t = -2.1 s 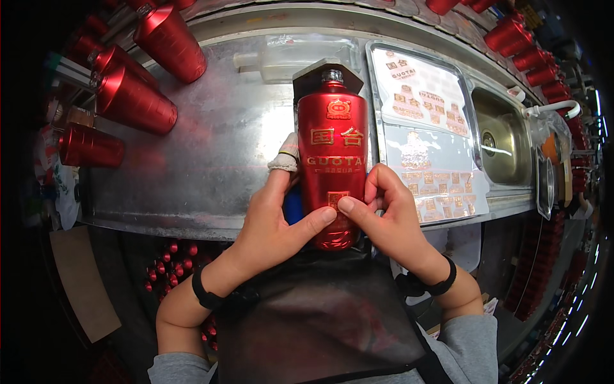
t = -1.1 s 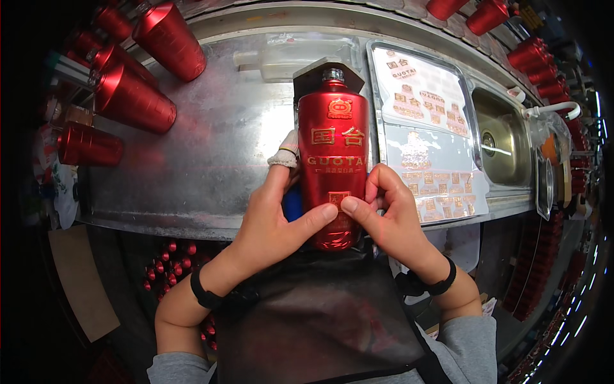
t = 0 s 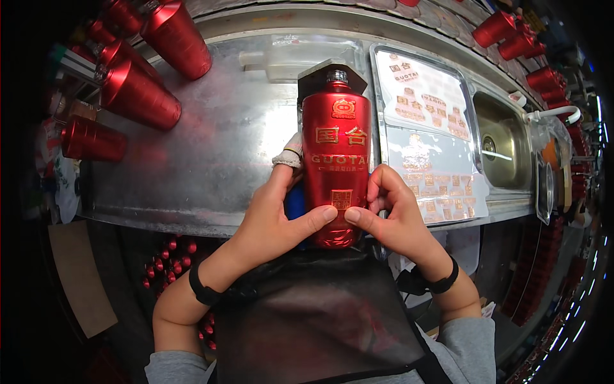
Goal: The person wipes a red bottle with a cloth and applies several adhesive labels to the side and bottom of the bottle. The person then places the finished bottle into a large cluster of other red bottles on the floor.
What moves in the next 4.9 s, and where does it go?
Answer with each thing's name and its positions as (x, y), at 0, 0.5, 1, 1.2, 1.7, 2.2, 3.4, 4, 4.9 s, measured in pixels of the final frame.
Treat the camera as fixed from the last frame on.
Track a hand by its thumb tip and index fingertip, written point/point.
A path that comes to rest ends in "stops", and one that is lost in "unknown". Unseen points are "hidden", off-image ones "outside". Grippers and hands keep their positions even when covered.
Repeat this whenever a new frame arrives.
small dark blue wiping cloth pad: hidden hidden hidden hidden hidden hidden (380, 170) (336, 212) (391, 212)
left hand: (334, 210)/(306, 135) (337, 212)/(309, 138) (318, 213)/(293, 144) (321, 216)/(296, 145) (318, 210)/(298, 145) (325, 217)/(300, 146) (332, 220)/(300, 144) (315, 210)/(300, 149) (324, 245)/(330, 214)
right hand: (345, 211)/(373, 198) (345, 211)/(372, 197) (368, 209)/(372, 201) (357, 215)/(368, 201) (353, 219)/(372, 202) (354, 217)/(374, 201) (368, 171)/(377, 149) (348, 242)/(332, 230) (376, 209)/(391, 196)

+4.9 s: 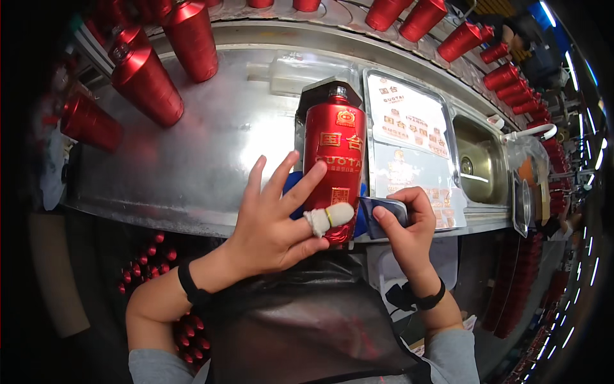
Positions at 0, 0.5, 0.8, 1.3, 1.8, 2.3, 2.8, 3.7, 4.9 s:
small dark blue wiping cloth pad: (384, 215) (374, 218) (376, 217) (374, 217) (373, 217) (380, 218) (381, 218) (345, 239) hidden
left hand: (322, 244)/(328, 215) (311, 222)/(317, 194) (318, 228)/(329, 203) (320, 232)/(327, 212) (313, 233)/(316, 213) (331, 230)/(343, 209) (323, 231)/(334, 210) (304, 243)/(317, 217) (330, 84)/(339, 100)
right hand: (370, 212)/(383, 201) (369, 213)/(380, 203) (370, 211)/(381, 202) (369, 212)/(380, 203) (368, 210)/(379, 200) (375, 212)/(386, 202) (376, 213)/(388, 202) (358, 248)/(350, 240) (332, 238)/(348, 191)

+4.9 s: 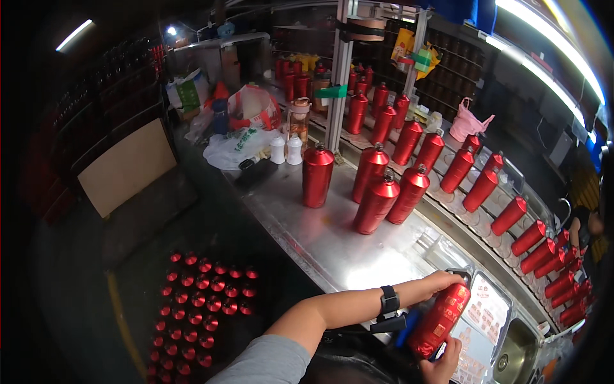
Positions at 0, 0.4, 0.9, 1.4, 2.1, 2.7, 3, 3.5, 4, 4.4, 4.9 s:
red bottle with gold lettering: (440, 317) (379, 299) (184, 270) (196, 310) hidden hidden hidden hidden hidden hidden hidden
red bottle: (317, 177) (317, 177) (317, 177) (317, 177) (317, 177) (287, 167) (357, 267) (378, 309) (377, 295) (377, 303) (378, 313)
small dark blue wiping cloth pad: hidden hidden hidden hidden hidden hidden hidden hidden hidden (460, 301) (458, 281)
gold Guotai logo label: (484, 290) (484, 290) (484, 290) (484, 290) (484, 290) (484, 290) (484, 290) (484, 290) (484, 290) (484, 290) (453, 278)
left hand: (463, 278)/(461, 288) (391, 244)/(386, 245) (181, 262)/(173, 256) (196, 309)/(189, 304) (247, 164)/(236, 149) (299, 148)/(283, 129) (380, 206)/(373, 199) (418, 287)/(404, 262) (412, 269)/(413, 256) (405, 286)/(406, 254) (400, 291)/(402, 265)
right hand: (418, 355)/(444, 333) (383, 353)/(403, 314) (376, 274)/(393, 245) (424, 292)/(436, 265) (394, 295)/(409, 269) (410, 309)/(425, 288) (360, 315)/(396, 271) (371, 345)/(425, 306) (382, 335)/(425, 293) (461, 280)/(464, 274) (459, 264)/(461, 266)

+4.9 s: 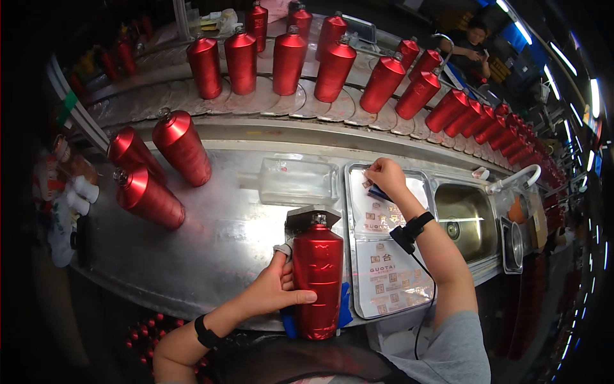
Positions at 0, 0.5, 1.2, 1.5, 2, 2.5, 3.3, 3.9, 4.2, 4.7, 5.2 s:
red bottle: (318, 278) (316, 274) (302, 268) (300, 265) (300, 265) (298, 263) stops
small dark blue wiping cloth pad: (379, 193) (392, 215) hidden hidden hidden hidden hidden hidden hidden hidden hidden
gold Guotai logo label: (370, 184) (370, 195) (298, 256) (294, 250) (290, 241) (290, 242) (288, 237) (288, 237) stops
left hand: (315, 296)/(301, 245) (312, 289)/(298, 243) (293, 269)/(277, 221) (290, 261)/(273, 219) (285, 256)/(271, 218) (287, 262)/(269, 216) unknown
right hand: (368, 175)/(373, 174) (379, 187)/(385, 187) (312, 243)/(318, 240) (306, 236)/(314, 234) (307, 226)/(314, 225) (305, 249)/(323, 221) (297, 228)/(315, 214) (300, 230)/(314, 213) stops

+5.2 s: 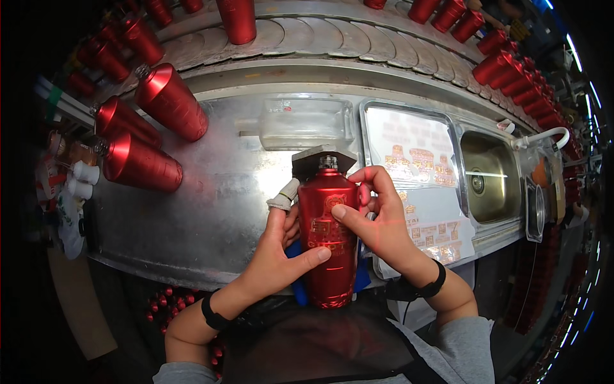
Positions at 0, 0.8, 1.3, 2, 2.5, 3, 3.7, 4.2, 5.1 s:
left hand: (327, 251)/(292, 183) (330, 245)/(299, 184) (334, 253)/(294, 182) (336, 242)/(297, 180) (331, 245)/(295, 180) unknown
right hand: (333, 210)/(352, 182) (333, 197)/(351, 181) (335, 226)/(350, 182) (333, 195)/(351, 179) (349, 208)/(354, 179) (350, 201)/(354, 175) (349, 205)/(350, 194) (345, 199)/(352, 198) (346, 204)/(355, 182)

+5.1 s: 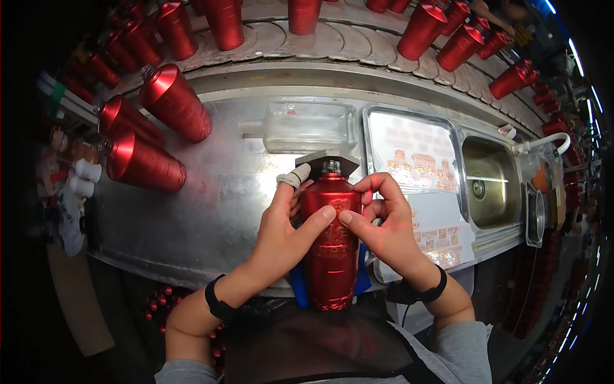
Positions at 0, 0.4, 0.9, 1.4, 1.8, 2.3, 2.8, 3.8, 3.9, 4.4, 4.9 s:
left hand: (331, 212)/(307, 170) (329, 208)/(312, 172) (330, 204)/(318, 173) (335, 208)/(323, 173) (333, 205)/(323, 175) (330, 206)/(320, 176) (331, 209)/(319, 175) (334, 207)/(322, 180) (332, 206)/(323, 181) (323, 212)/(311, 180) (330, 234)/(307, 183)
right hand: (346, 212)/(356, 191) (347, 209)/(356, 190) (350, 196)/(356, 185) (343, 220)/(355, 190) (348, 199)/(356, 188) (353, 199)/(356, 190) (349, 205)/(356, 188) (345, 211)/(358, 191) (346, 211)/(359, 192) (353, 219)/(361, 189) (348, 238)/(362, 188)

